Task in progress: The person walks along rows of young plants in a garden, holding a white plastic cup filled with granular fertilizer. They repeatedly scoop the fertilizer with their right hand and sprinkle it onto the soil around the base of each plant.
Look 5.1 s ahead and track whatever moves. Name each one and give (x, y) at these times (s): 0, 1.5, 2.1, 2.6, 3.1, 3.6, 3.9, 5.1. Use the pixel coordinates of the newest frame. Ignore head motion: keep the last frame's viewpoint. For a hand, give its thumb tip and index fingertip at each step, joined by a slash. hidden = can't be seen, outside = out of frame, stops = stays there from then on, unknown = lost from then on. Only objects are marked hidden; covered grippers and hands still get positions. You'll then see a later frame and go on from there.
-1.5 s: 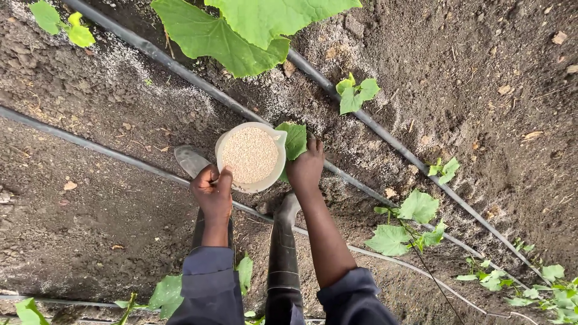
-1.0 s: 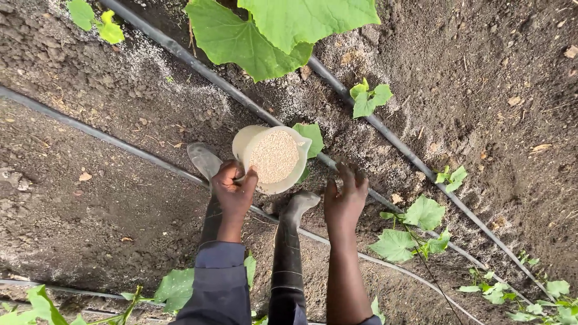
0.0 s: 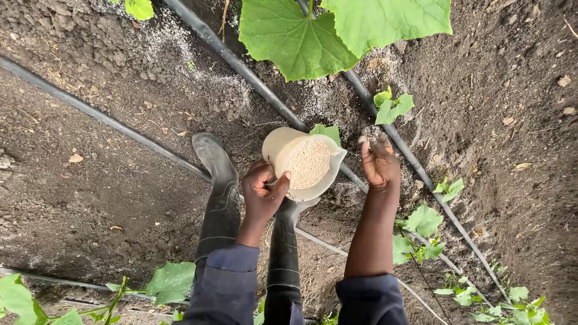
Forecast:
white plastic cup of fertilizer: (303, 163) (286, 158) (284, 157) (277, 153) (204, 125) (182, 107) (182, 106) (166, 94)
left hand: (287, 174)/(271, 191) (273, 170)/(254, 188) (271, 168)/(254, 187) (261, 164)/(248, 185) (192, 144)/(191, 170) (176, 127)/(175, 153) (179, 125)/(178, 151) (174, 119)/(166, 147)
right hand: (372, 145)/(368, 136) (361, 118)/(361, 102) (364, 126)/(369, 112) (362, 126)/(364, 111) (350, 129)/(358, 120) (290, 15)/outside (302, 14)/outside (223, 122)/(207, 100)

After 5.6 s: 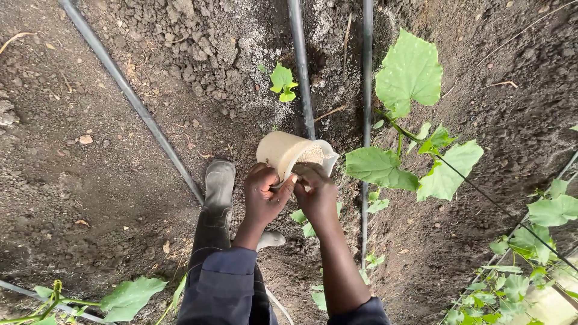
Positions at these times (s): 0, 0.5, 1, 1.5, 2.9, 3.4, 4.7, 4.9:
white plastic cup of fertilizer: (295, 157) (289, 163) (281, 164) (277, 160) (237, 139) (252, 140) (263, 152) (256, 149)
left hand: (293, 176)/(272, 193) (279, 175)/(262, 192) (270, 172)/(255, 190) (267, 171)/(249, 189) (219, 157)/(209, 182) (236, 156)/(227, 178) (248, 166)/(232, 186) (242, 165)/(227, 186)
right hand: (298, 184)/(293, 169) (355, 151)/(355, 144) (368, 127)/(362, 120) (351, 140)/(355, 133) (316, 84)/(315, 68) (321, 145)/(325, 142) (325, 79)/(326, 69) (321, 73)/(317, 57)

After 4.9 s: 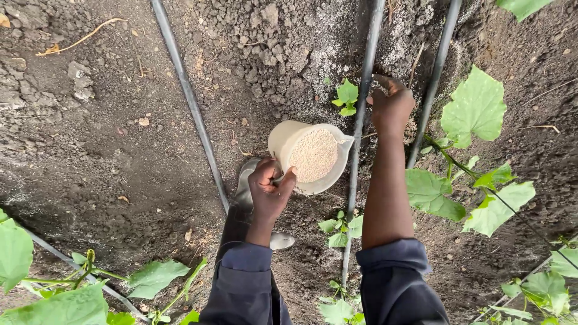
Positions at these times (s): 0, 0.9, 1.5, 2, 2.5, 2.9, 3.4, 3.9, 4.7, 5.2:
white plastic cup of fertilizer: (310, 156) (303, 158) (302, 158) (292, 154) (250, 146) (260, 152) (292, 292) outside hidden hidden
left hand: (294, 169)/(276, 186) (286, 170)/(269, 187) (285, 170)/(269, 188) (272, 167)/(258, 186) (230, 171)/(226, 191) (239, 175)/(235, 196) (251, 300)/(236, 319) outside unknown
right hand: (377, 93)/(376, 78) (372, 104)/(363, 90) (372, 98)/(367, 82) (376, 115)/(383, 96) (335, 88)/(318, 92) (352, 142)/(345, 147) (365, 269)/(357, 253) (366, 309)/(367, 291) (396, 241)/(397, 225) (412, 165)/(412, 149)

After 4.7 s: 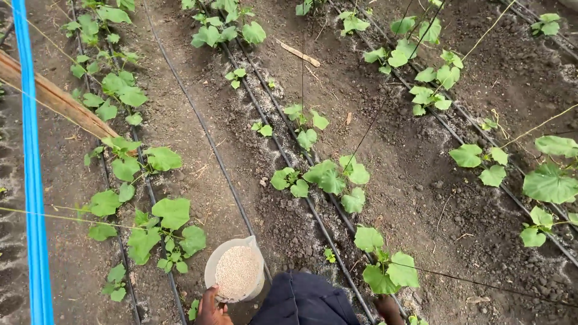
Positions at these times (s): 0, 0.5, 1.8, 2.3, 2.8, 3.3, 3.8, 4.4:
white plastic cup of fertilizer: (236, 270) (193, 239) (288, 140) (277, 137) (283, 140) (286, 144) (299, 160) (314, 169)
left hand: (213, 284)/(215, 290) (170, 254)/(173, 260) (278, 144)/(276, 144) (270, 135)/(267, 137) (276, 138)/(274, 139) (278, 142)/(276, 143) (292, 157)/(287, 157) (308, 165)/(301, 163)
right hand: (368, 289)/(372, 287) (343, 251)/(347, 250) (306, 162)/(307, 164) (314, 163)/(317, 165) (313, 161)/(316, 165) (316, 209)/(321, 210) (323, 202)/(326, 203) (330, 204)/(331, 205)

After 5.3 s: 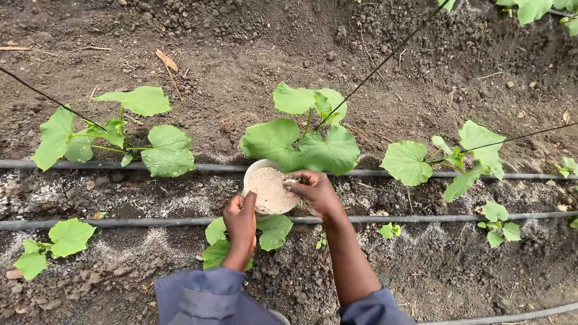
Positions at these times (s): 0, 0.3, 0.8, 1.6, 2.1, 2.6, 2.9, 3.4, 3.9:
white plastic cup of fertilizer: (271, 188) (268, 172) (263, 169) (257, 178) (242, 191) (180, 218) (166, 221) (181, 231) (195, 231)
left hand: (255, 192)/(251, 209) (255, 168)/(253, 189) (247, 165)/(246, 182) (238, 178)/(235, 196) (222, 190)/(221, 208) (151, 235)/(156, 248) (140, 243)/(155, 248) (162, 250)/(169, 258) (173, 248)/(181, 259)
right hand: (288, 186)/(289, 176) (320, 182)/(322, 177) (298, 177)/(298, 172) (294, 188)/(294, 179) (290, 185)/(293, 179) (281, 195)/(280, 186) (262, 223)/(254, 222) (266, 224)/(256, 208) (259, 213)/(257, 196)

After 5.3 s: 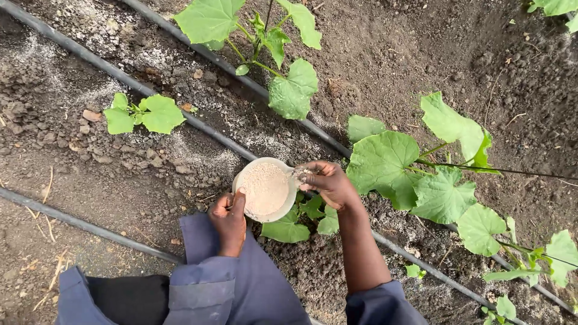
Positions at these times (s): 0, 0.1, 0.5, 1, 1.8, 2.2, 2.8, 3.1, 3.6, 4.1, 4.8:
white plastic cup of fertilizer: (266, 190) (263, 190) (266, 191) (264, 190) (271, 179) (205, 149) (95, 136) (108, 135) (99, 128) (123, 118) (142, 87)
left hand: (241, 191)/(234, 214) (241, 191)/(235, 215) (241, 191)/(238, 212) (237, 191)/(236, 212) (247, 179)/(246, 196) (166, 173)/(177, 163) (58, 153)/(78, 150) (71, 147)/(86, 145) (51, 143)/(72, 141) (103, 127)/(117, 139) (121, 99)/(131, 120)
right hand: (300, 177)/(299, 169) (317, 178)/(315, 169) (312, 188)/(307, 180) (321, 201)/(313, 189) (337, 188)/(320, 171) (315, 161)/(311, 154) (214, 104)/(209, 96) (218, 107)/(221, 96) (277, 124)/(281, 119) (248, 101)/(239, 79) (251, 94)/(248, 85)

